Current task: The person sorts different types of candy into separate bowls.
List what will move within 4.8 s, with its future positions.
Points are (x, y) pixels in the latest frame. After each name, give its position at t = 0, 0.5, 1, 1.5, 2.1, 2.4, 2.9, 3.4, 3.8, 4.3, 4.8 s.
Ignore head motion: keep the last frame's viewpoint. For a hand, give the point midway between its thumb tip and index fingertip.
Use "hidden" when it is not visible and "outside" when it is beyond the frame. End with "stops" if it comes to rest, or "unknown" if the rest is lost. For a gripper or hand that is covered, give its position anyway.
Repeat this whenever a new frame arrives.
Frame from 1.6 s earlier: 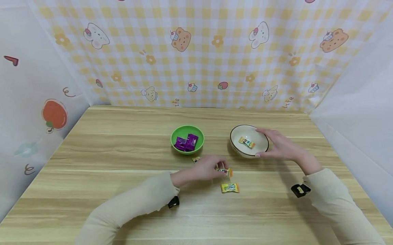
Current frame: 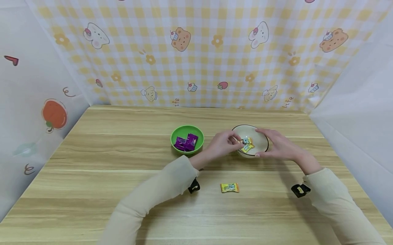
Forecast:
yellow wrapped candy: (230, 188) (230, 188) (230, 188) (232, 187) (231, 188) (230, 186) (229, 184) (229, 174) (233, 160) (240, 149) (246, 146)
left hand: (241, 145) (228, 169) (228, 182) (230, 187) (228, 191) (227, 188) (228, 185) (228, 175) (232, 160) (239, 148) (244, 141)

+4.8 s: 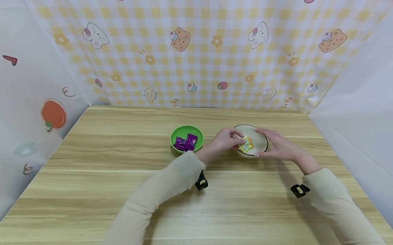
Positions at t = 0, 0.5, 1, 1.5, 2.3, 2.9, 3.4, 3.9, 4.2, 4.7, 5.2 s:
yellow wrapped candy: (197, 163) (197, 163) (197, 163) (200, 166) (205, 171) (207, 175) (211, 175) (220, 168) (228, 161) (239, 146) (245, 144)
left hand: (244, 141) (241, 140) (219, 148) (201, 164) (202, 175) (203, 177) (207, 178) (215, 170) (222, 163) (234, 149) (242, 142)

